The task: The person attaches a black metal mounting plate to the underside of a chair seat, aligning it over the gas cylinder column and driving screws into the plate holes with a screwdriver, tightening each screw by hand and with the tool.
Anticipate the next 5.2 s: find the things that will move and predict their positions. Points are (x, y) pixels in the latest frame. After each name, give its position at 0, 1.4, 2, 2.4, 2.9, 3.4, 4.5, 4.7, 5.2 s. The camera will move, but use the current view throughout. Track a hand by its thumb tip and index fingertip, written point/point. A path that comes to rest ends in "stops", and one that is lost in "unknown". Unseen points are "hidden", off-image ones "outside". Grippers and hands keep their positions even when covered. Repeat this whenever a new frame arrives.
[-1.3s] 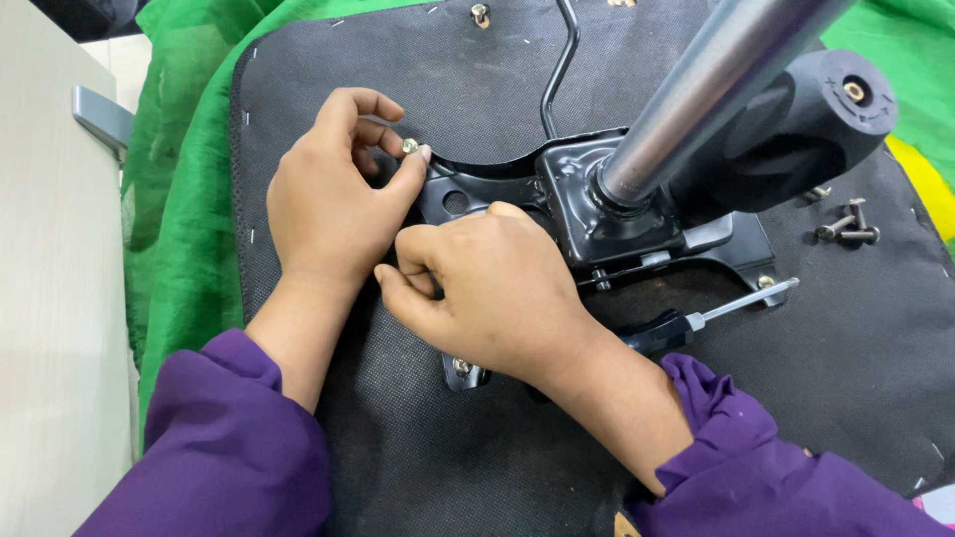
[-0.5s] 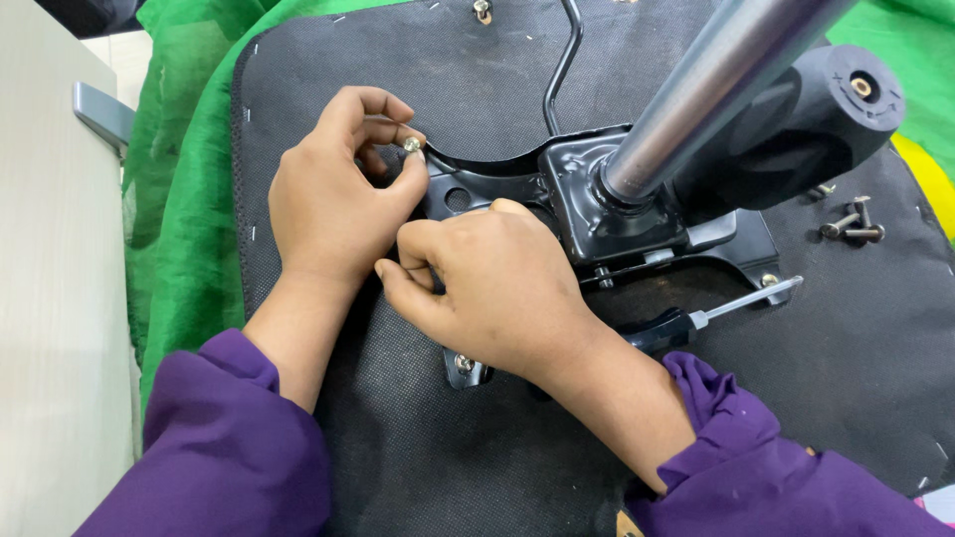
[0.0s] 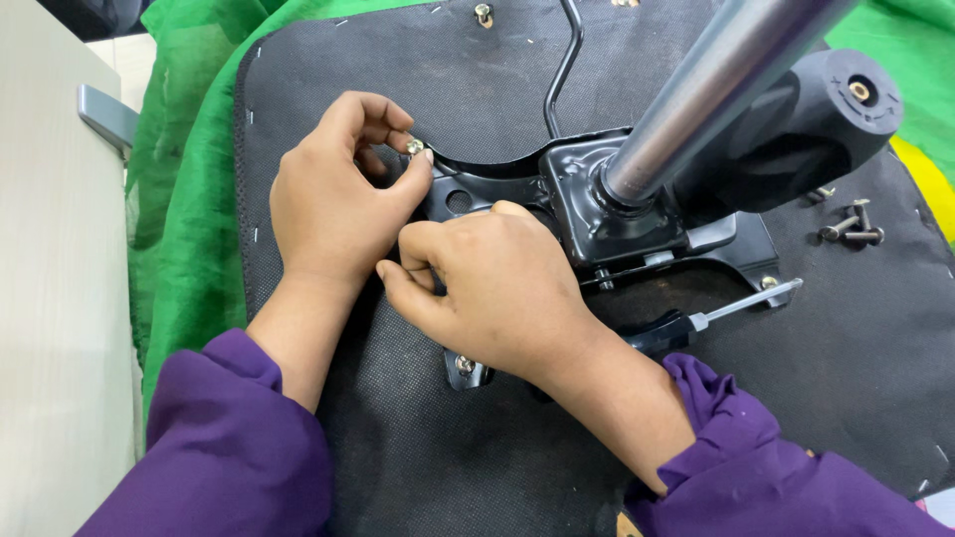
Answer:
left hand: (426, 154)/(402, 129) (426, 159)/(399, 108) (422, 158)/(394, 110) (418, 158)/(397, 115) (426, 157)/(399, 112) (433, 159)/(398, 116) (438, 159)/(399, 116) (425, 154)/(406, 117) (432, 157)/(407, 112)

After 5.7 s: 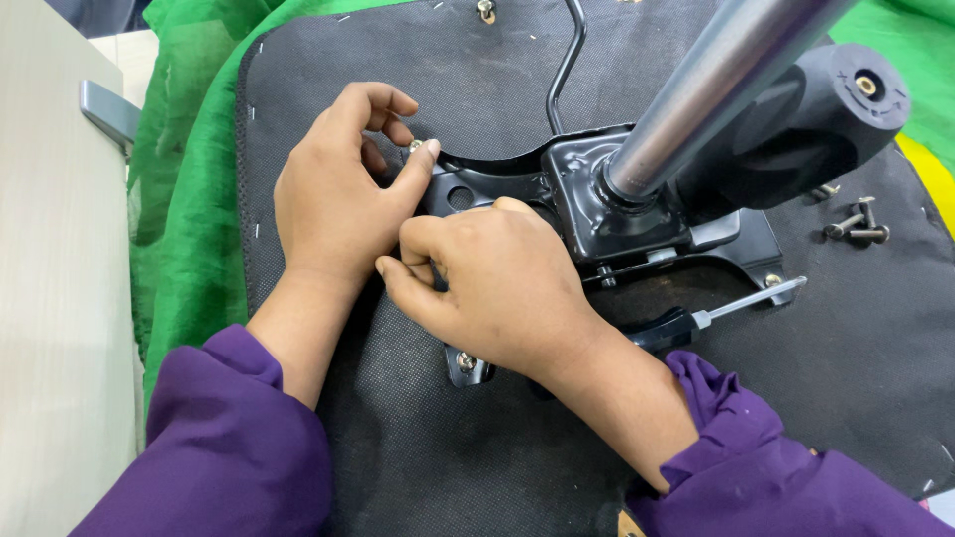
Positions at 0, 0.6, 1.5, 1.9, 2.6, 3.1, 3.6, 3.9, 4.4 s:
right hand: (383, 273)/(439, 286) (385, 276)/(440, 289) (382, 257)/(441, 276) stops

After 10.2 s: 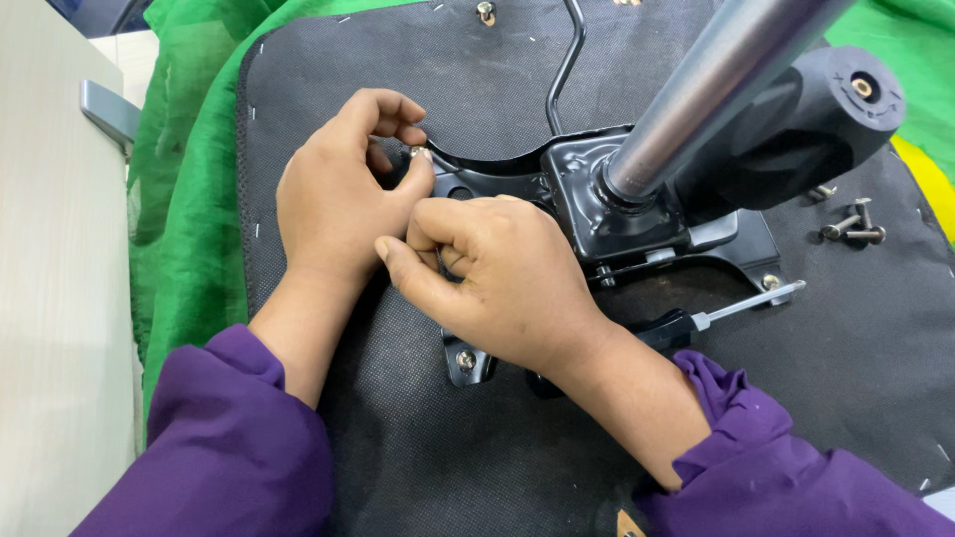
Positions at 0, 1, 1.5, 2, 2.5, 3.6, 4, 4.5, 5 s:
black-handled screwdriver: (675, 328) (675, 328) (675, 328) (661, 361) (507, 323) (436, 17) (412, 10) (400, 24) (389, 20)
left hand: (425, 160)/(412, 121) (429, 156)/(406, 109) (422, 159)/(415, 126) (426, 159)/(419, 134) (426, 154)/(418, 131) (433, 157)/(424, 137) stops
right hand: (385, 253)/(442, 273) (396, 255)/(446, 277) (550, 351)/(539, 310) (632, 417)/(561, 358) (492, 361)/(459, 229) outside (384, 5)/outside (351, 50)/outside (396, 33)/outside

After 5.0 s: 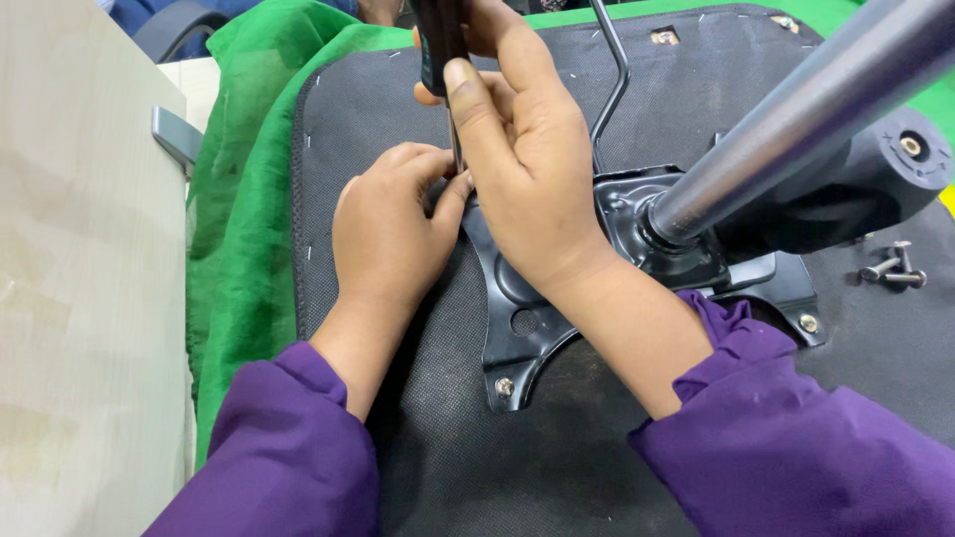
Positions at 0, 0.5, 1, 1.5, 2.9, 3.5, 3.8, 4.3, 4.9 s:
black-handled screwdriver: (445, 72) (438, 70) (456, 75) (477, 52) (455, 80) (453, 58) (465, 51) (473, 55) (476, 49)
left hand: (469, 181)/(459, 172) (467, 185)/(453, 174) (469, 187)/(459, 173) (473, 189)/(460, 169) (473, 190)/(462, 168) (475, 192)/(460, 175) (477, 194)/(456, 144) (469, 192)/(455, 164) (471, 188)/(454, 158)
right hand: (449, 82)/outside (431, 83)/(442, 24) (426, 104)/(436, 35) (448, 86)/(470, 12) (426, 100)/(464, 38) (435, 85)/(462, 22) (451, 89)/(460, 39) (435, 104)/(459, 36) (468, 92)/(479, 33)

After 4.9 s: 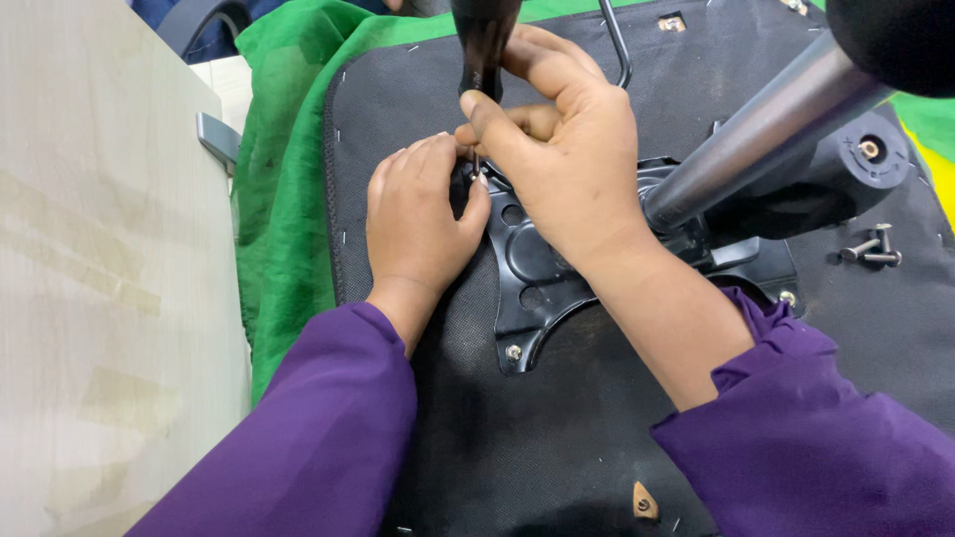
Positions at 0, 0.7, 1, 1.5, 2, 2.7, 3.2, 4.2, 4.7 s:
black-handled screwdriver: (482, 66) (469, 62) (465, 68) (465, 73) (479, 59) (487, 56) (495, 60) (521, 65) (552, 103)
right hand: (476, 102)/(485, 47) (464, 110)/(478, 50) (457, 115)/(469, 57) (453, 125)/(456, 75) (455, 114)/(459, 65) (470, 105)/(473, 64) (471, 111)/(478, 64) (482, 118)/(490, 74) (538, 134)/(519, 114)

